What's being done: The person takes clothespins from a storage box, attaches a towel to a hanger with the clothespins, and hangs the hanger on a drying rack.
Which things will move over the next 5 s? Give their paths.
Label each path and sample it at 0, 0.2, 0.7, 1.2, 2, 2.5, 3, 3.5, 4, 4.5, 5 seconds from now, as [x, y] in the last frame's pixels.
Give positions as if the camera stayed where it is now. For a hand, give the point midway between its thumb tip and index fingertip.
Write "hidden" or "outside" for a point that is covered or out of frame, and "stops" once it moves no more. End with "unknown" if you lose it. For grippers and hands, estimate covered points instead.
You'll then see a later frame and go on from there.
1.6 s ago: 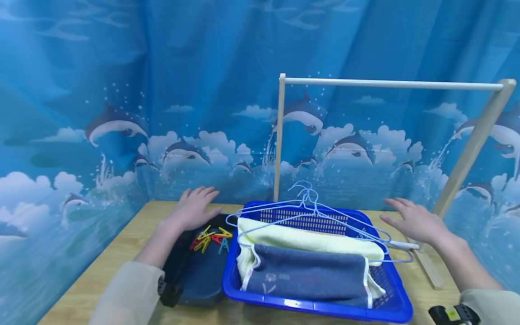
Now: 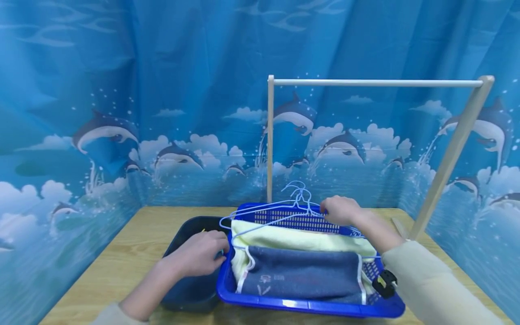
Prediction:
light blue wire hanger: [310, 229] [310, 229] [310, 229] [310, 229] [313, 225] [316, 219] [320, 205] [325, 185] [341, 161] [360, 139] [361, 145]
dark blue towel: [302, 275] [302, 275] [302, 275] [302, 275] [302, 274] [302, 272] [302, 264] [304, 256] [311, 245] [316, 211] [319, 218]
right hand: [322, 216] [321, 218] [332, 217] [349, 223] [355, 225] [356, 219] [364, 209] [375, 188] [397, 165] [417, 148] [418, 154]

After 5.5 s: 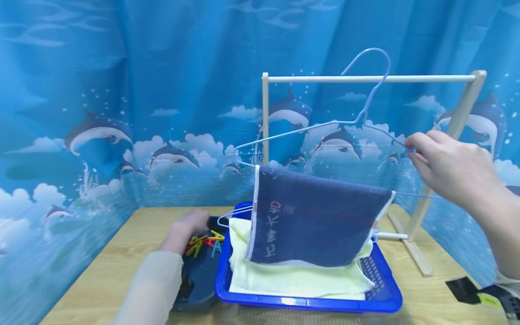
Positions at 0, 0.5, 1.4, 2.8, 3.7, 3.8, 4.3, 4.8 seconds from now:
light blue wire hanger: [354, 145] [354, 149] [346, 156] [343, 157] [342, 159] [342, 159] [341, 159] [338, 161]
dark blue towel: [315, 218] [315, 221] [316, 229] [315, 231] stops
yellow clothespin: hidden hidden hidden [208, 188] [247, 199] [257, 204] [289, 217] [318, 206]
left hand: [204, 231] [202, 239] [201, 234] [215, 185] [257, 200] [266, 203] [295, 217] [325, 216]
right hand: [410, 153] [408, 156] [401, 161] [396, 164] [394, 165] [394, 165] [394, 166] [389, 167]

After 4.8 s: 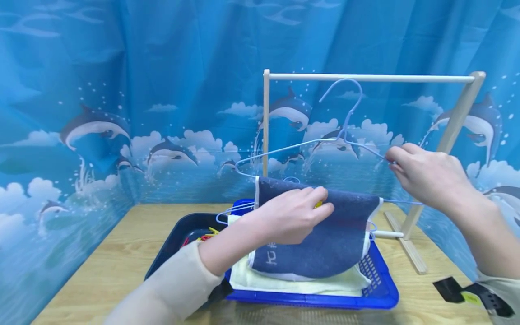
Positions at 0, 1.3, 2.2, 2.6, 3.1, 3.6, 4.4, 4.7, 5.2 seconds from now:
yellow clothespin: [318, 204] hidden hidden hidden hidden hidden [363, 195] stops
left hand: [325, 214] [366, 194] [376, 198] [377, 195] [375, 202] [368, 192] [290, 194] [252, 196] [220, 204]

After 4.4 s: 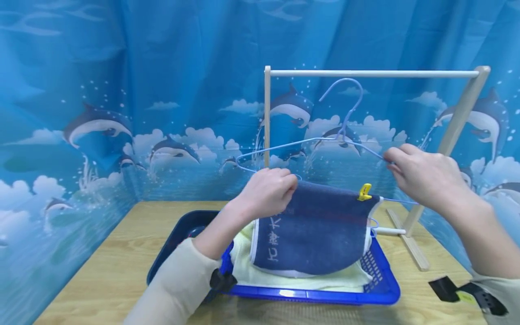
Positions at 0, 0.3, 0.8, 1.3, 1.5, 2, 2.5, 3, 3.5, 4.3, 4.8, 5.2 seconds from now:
yellow clothespin: [216, 230] [216, 230] [216, 230] [216, 230] [216, 230] [216, 230] [216, 230] [220, 232] [216, 233] [215, 225] [215, 213] [214, 210]
left hand: [291, 191] [254, 194] [222, 202] [211, 211] [211, 214] [213, 221] [212, 230] [213, 234] [209, 235] [208, 229] [212, 217] [211, 209]

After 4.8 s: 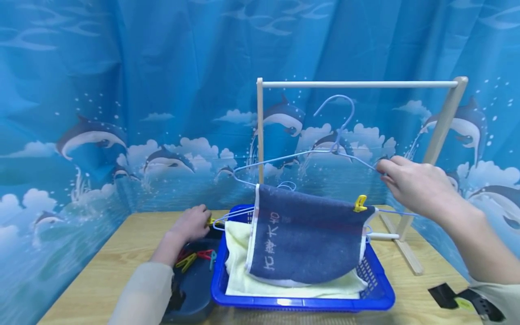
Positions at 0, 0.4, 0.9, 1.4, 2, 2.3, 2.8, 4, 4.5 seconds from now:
yellow clothespin: [210, 221] [210, 218] [206, 210] [208, 196] [211, 190] [217, 179] [223, 183] [263, 186] [268, 186]
left hand: [207, 225] [206, 217] [205, 211] [208, 199] [212, 192] [218, 185] [224, 189] [265, 190] [271, 190]

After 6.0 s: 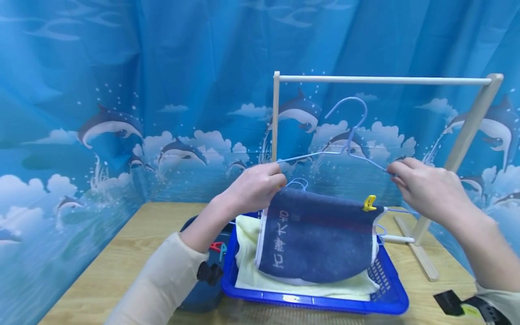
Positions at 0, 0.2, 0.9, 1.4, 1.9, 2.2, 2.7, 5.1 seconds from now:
light blue wire hanger: [343, 172] [343, 171] [341, 172] [340, 174] [340, 172] [343, 166] [359, 151] hidden
dark blue towel: [318, 236] [318, 235] [317, 235] [316, 237] [316, 237] [319, 235] [327, 225] hidden
yellow clothespin: [370, 203] [370, 203] [367, 198] [366, 201] [367, 201] [370, 196] [387, 188] hidden
yellow clothespin: hidden hidden hidden hidden [274, 186] [275, 181] [287, 166] hidden
left hand: [279, 188] [278, 188] [277, 188] [276, 191] [278, 187] [277, 182] [267, 177] [276, 171]
right hand: [391, 179] [391, 179] [389, 176] [387, 176] [386, 175] [390, 170] [413, 157] unknown

